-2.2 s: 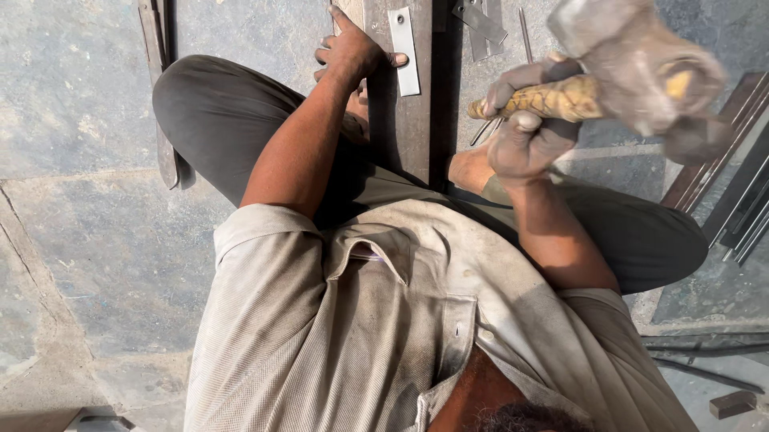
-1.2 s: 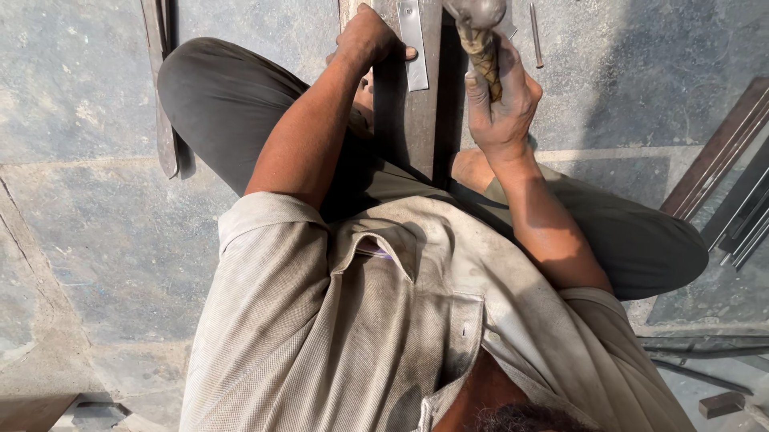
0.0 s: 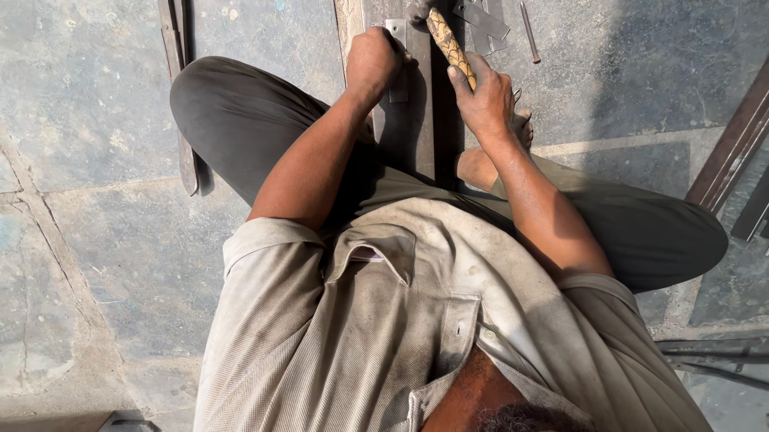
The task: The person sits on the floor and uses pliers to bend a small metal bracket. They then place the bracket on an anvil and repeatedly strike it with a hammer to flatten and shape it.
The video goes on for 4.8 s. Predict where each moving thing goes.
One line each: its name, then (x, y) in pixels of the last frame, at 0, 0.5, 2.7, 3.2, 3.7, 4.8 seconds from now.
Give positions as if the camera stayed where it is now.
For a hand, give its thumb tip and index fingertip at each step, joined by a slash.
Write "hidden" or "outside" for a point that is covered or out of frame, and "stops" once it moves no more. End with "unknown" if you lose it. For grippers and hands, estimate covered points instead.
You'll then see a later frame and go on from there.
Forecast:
ball-peen hammer with yellow patterned handle: (457, 58) (446, 59) (469, 115) (471, 116) (467, 101) (458, 107)
small flat metal bracket with a hole: (398, 60) (400, 64) hidden hidden hidden (419, 58)
left hand: (405, 50)/(384, 41) (407, 59)/(375, 67) unknown
right hand: (449, 64)/(462, 55) (440, 64)/(455, 45) (470, 122)/(479, 113) (473, 121)/(481, 116) (468, 108)/(478, 102) (447, 129)/(459, 132)

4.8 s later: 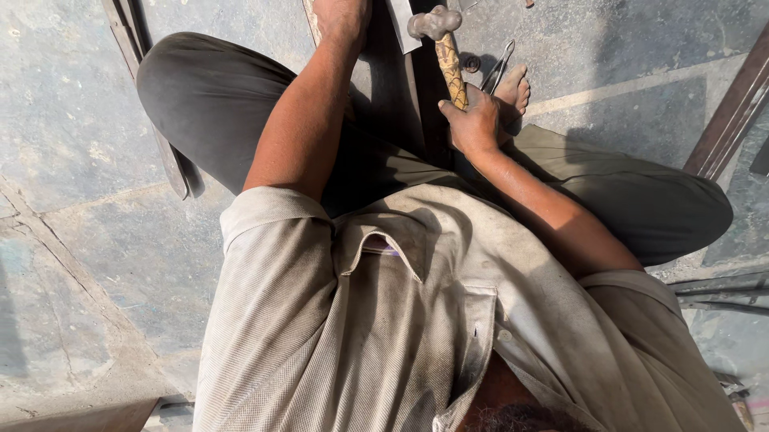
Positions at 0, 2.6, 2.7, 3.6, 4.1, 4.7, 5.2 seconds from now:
ball-peen hammer with yellow patterned handle: (452, 70) (470, 70) (470, 70) (473, 77) (480, 45) (455, 19) (452, 21)
small flat metal bracket with a hole: (404, 19) hidden hidden outside hidden hidden hidden
small flat metal bracket with a hole: hidden outside outside outside (387, 22) stops
right hand: (442, 96)/(455, 97) outside outside outside (456, 41)/(475, 41) (462, 38)/(473, 8) (461, 42)/(469, 19)

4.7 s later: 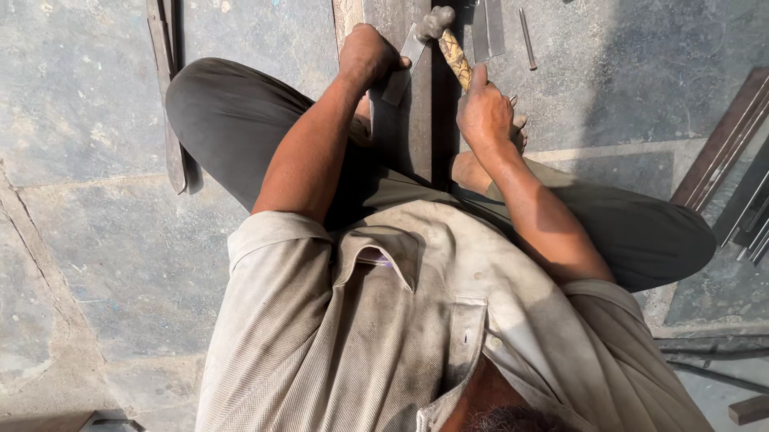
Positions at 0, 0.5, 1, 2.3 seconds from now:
ball-peen hammer with yellow patterned handle: (461, 70) (460, 70) (481, 58) (451, 68)
small flat metal bracket with a hole: (405, 65) (404, 67) (381, 46) (392, 57)
left hand: (410, 59)/(370, 46) (412, 58)/(367, 41) (367, 37)/(362, 35) (397, 53)/(348, 25)
right hand: (467, 85)/(479, 62) (466, 89)/(476, 70) (475, 77)/(490, 56) (459, 72)/(466, 60)

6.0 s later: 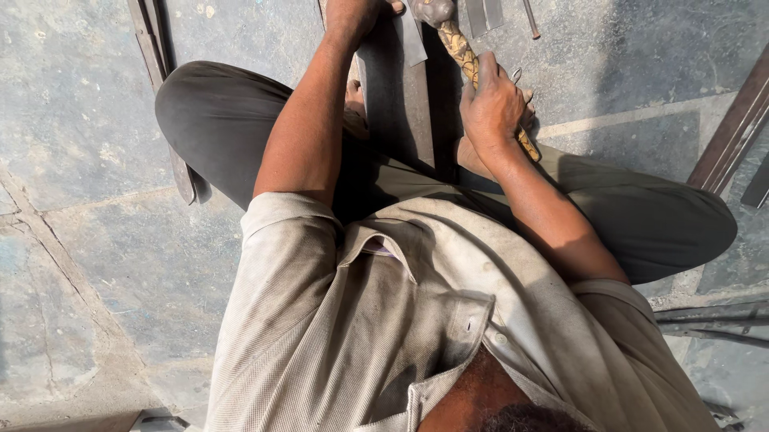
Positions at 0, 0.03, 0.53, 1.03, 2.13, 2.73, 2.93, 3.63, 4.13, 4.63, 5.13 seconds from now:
ball-peen hammer with yellow patterned handle: (466, 62) (466, 67) (477, 59) (472, 91) hidden (462, 96) (463, 96) (524, 1) (469, 16) (456, 22) (455, 31)
small flat metal bracket with a hole: hidden hidden hidden hidden outside (399, 22) (401, 24) (406, 34) stops
right hand: (470, 83)/(481, 65) (470, 85)/(480, 68) (469, 80)/(476, 64) (466, 59)/(485, 73) outside (454, 93)/(476, 93) (457, 104)/(470, 99) outside (459, 33)/outside (447, 41)/outside (448, 47)/(457, 2)

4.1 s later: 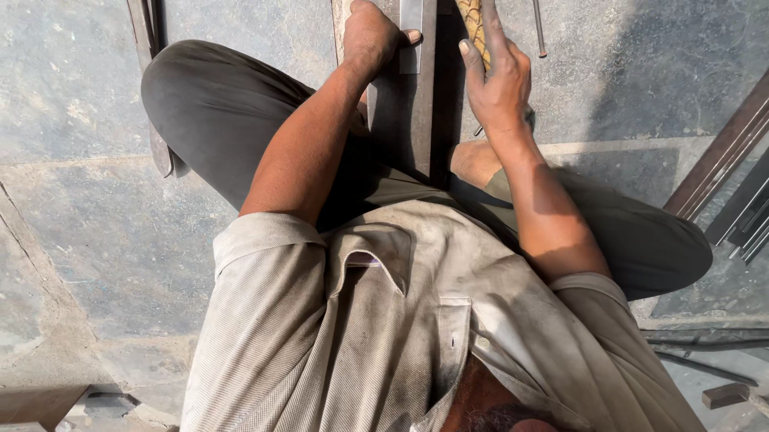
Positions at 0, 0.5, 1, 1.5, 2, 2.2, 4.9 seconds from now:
ball-peen hammer with yellow patterned handle: (478, 30) (464, 33) (462, 42) (472, 35) (449, 30) (464, 38) (484, 115)
right hand: (466, 45)/outside (452, 50)/(472, 2) (452, 57)/(468, 14) (468, 51)/(483, 1) (444, 46)/outside (458, 55)/(471, 6) unknown

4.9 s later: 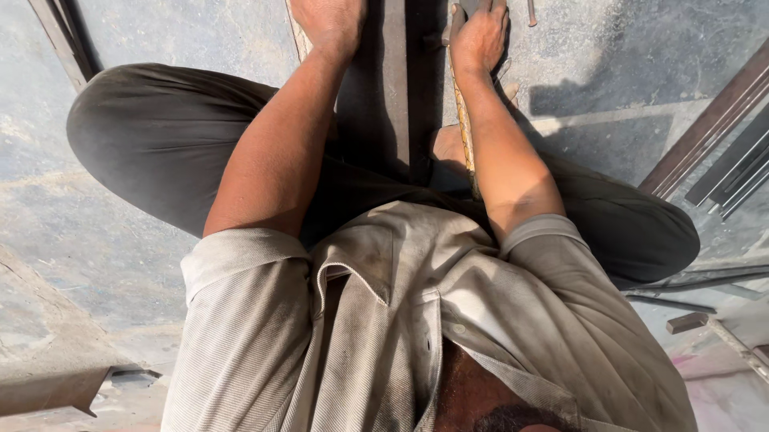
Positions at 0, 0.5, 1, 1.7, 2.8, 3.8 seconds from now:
ball-peen hammer with yellow patterned handle: (464, 114) (464, 114) (471, 110) (490, 99) (430, 57) (429, 47)
small flat metal bracket with a hole: hidden (481, 11) (365, 44) (365, 31) (363, 24) (362, 24)

